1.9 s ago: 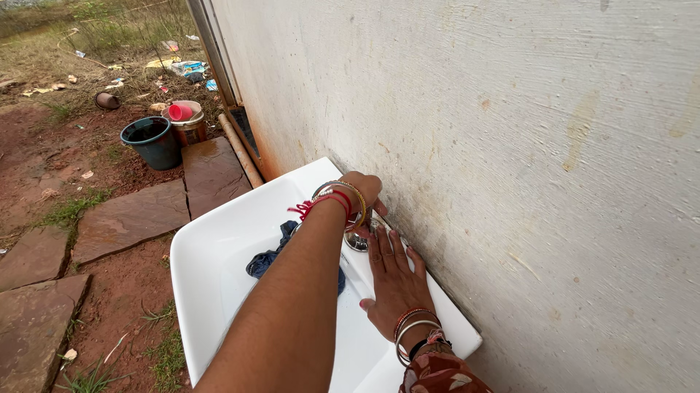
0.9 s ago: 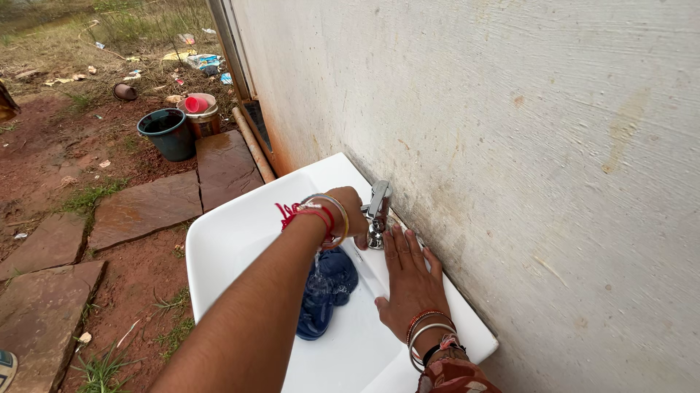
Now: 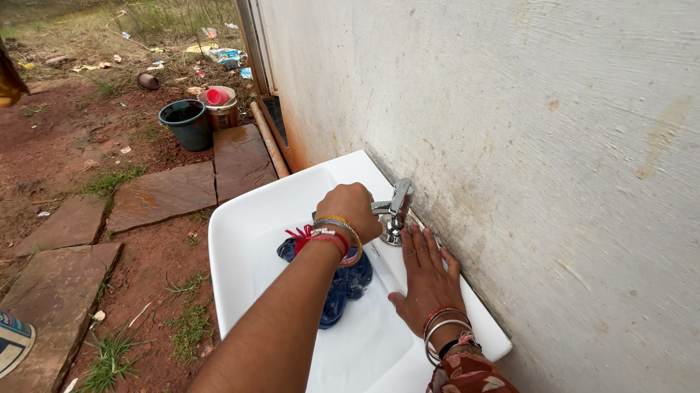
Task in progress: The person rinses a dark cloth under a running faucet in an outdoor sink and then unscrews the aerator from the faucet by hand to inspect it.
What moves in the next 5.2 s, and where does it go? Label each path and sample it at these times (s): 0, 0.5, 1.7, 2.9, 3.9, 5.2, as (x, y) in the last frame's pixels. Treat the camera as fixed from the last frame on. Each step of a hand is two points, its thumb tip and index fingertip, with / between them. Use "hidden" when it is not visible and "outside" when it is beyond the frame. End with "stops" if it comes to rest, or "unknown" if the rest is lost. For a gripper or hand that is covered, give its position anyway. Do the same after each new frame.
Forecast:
small chrome faucet aerator: hidden hidden hidden (326, 280) (307, 276) (336, 227)
left hand: (370, 229)/(363, 220) (309, 225)/(331, 239) (364, 148)/(380, 133) (315, 281)/(326, 277) (301, 273)/(309, 276) (326, 230)/(338, 223)
right hand: (394, 299)/(407, 230) (392, 290)/(395, 237) (377, 155)/(368, 137) (342, 268)/(339, 260) (355, 235)/(351, 238) (364, 228)/(353, 202)

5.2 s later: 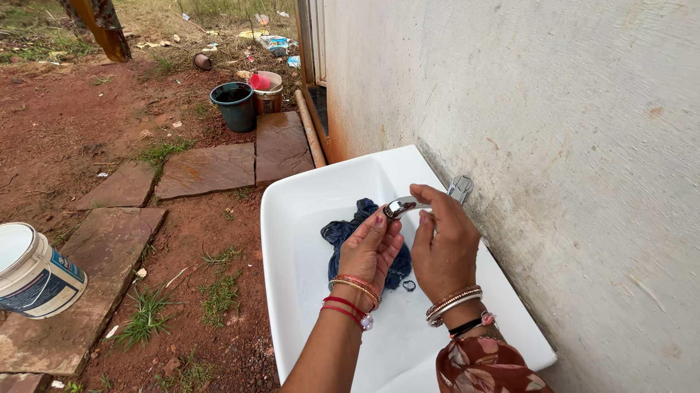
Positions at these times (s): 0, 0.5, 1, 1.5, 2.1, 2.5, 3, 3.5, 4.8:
left hand: (380, 216)/(390, 212) (387, 220)/(388, 206) (380, 210)/(397, 215) (385, 215)/(388, 202) (386, 217)/(388, 202) (380, 207)/(397, 216) (383, 213)/(398, 215) (379, 201)/(402, 226) (389, 220)/(390, 203)
right hand: (425, 218)/(418, 190) (419, 227)/(395, 188) (417, 227)/(394, 190) (417, 229)/(394, 190) (414, 227)/(394, 191) (412, 228)/(393, 190) (408, 230)/(393, 190) (407, 233)/(395, 190) (407, 227)/(395, 189)

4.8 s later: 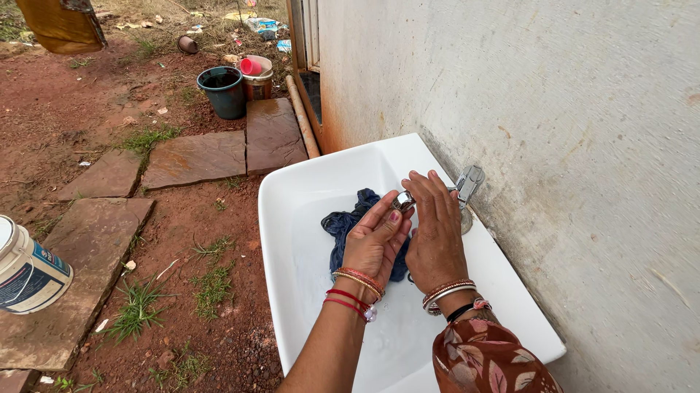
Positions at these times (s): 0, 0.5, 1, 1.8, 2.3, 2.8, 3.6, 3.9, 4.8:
left hand: (397, 212)/(397, 194) (385, 200)/(402, 204) (390, 201)/(395, 198) (386, 214)/(382, 194) (390, 207)/(395, 202) (382, 213)/(385, 204) (387, 203)/(406, 209) (386, 214)/(396, 213) (401, 274)/(405, 260)
right hand: (417, 220)/(405, 180) (417, 226)/(404, 181) (420, 226)/(404, 180) (421, 228)/(405, 181) (420, 227)/(403, 181) (421, 230)/(406, 182) (421, 227)/(406, 182) (419, 237)/(406, 183) (441, 280)/(458, 229)

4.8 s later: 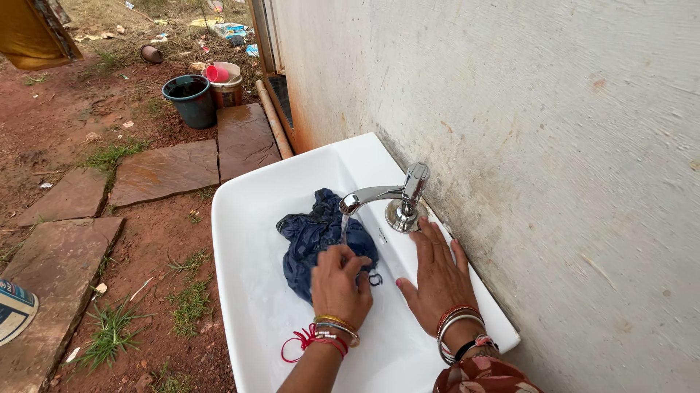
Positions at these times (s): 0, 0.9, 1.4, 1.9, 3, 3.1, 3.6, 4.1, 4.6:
black rubber washer ring: (375, 279) (374, 252) (373, 237) (378, 227) (382, 224) stops
left hand: (364, 277)/(368, 262) (337, 245)/(342, 241) (329, 205)/(348, 209) (336, 190)/(363, 204) (338, 202)/(358, 208) (340, 206)/(359, 209) (330, 203)/(358, 215) (334, 192)/(364, 212) (335, 196)/(360, 212)
right hand: (401, 280)/(415, 227) (397, 275)/(399, 241) (373, 242)/(376, 235) (380, 226)/(380, 220) (386, 222)/(385, 218) (386, 222)/(387, 218) (389, 223)/(389, 218) (383, 223)/(383, 218) (380, 222)/(380, 219)

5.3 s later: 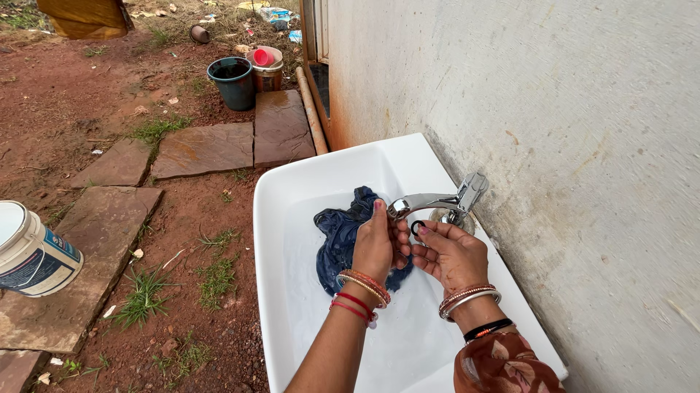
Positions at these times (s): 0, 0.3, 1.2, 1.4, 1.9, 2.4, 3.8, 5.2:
small chrome faucet aerator: (395, 214) (396, 213) (396, 216) (394, 216) (388, 232) (384, 233) (389, 216) (379, 223)
black rubber washer ring: (418, 228) (419, 225) (418, 228) (419, 228) (404, 224) (388, 233) hidden (380, 221)
left hand: (377, 200)/(407, 227) (388, 214)/(396, 210) (380, 209)/(401, 218) (380, 198)/(400, 229) (372, 227)/(391, 233) (377, 236)/(382, 225) (382, 218)/(389, 207) (368, 224)/(380, 212)
right hand: (423, 229)/(423, 226) (423, 227)/(423, 225) (424, 231)/(424, 229) (425, 231)/(425, 229) (409, 232)/(411, 224) (387, 243)/(392, 221) (421, 231)/(418, 219) (392, 230)/(389, 226)

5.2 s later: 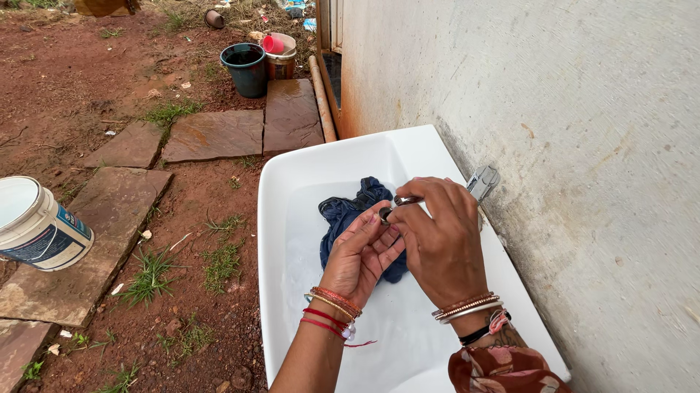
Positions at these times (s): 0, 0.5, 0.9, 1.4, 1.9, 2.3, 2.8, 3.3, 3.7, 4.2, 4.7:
small chrome faucet aerator: (385, 215) (384, 225) (383, 224) (387, 220) (386, 227) (386, 232) (386, 240) (389, 235) (380, 240) (385, 225) (389, 211)
left hand: (374, 215)/(387, 203) (372, 227)/(383, 213) (370, 216)/(392, 212) (374, 220)/(386, 210) (392, 214)/(398, 219) (388, 207)/(394, 208) (388, 210)/(398, 206) (392, 211)/(404, 209) (393, 212)/(399, 205) (387, 213)/(390, 205) (384, 221)/(388, 204)
right hand: (399, 223)/(396, 218) (390, 240)/(393, 229) (388, 232)/(391, 224) (401, 226)/(401, 215) (406, 224)/(407, 214) (415, 221)/(414, 209) (421, 212)/(417, 204) (417, 212)/(413, 205) (421, 208)/(417, 204) (433, 205)/(419, 202) (435, 210)/(425, 204)

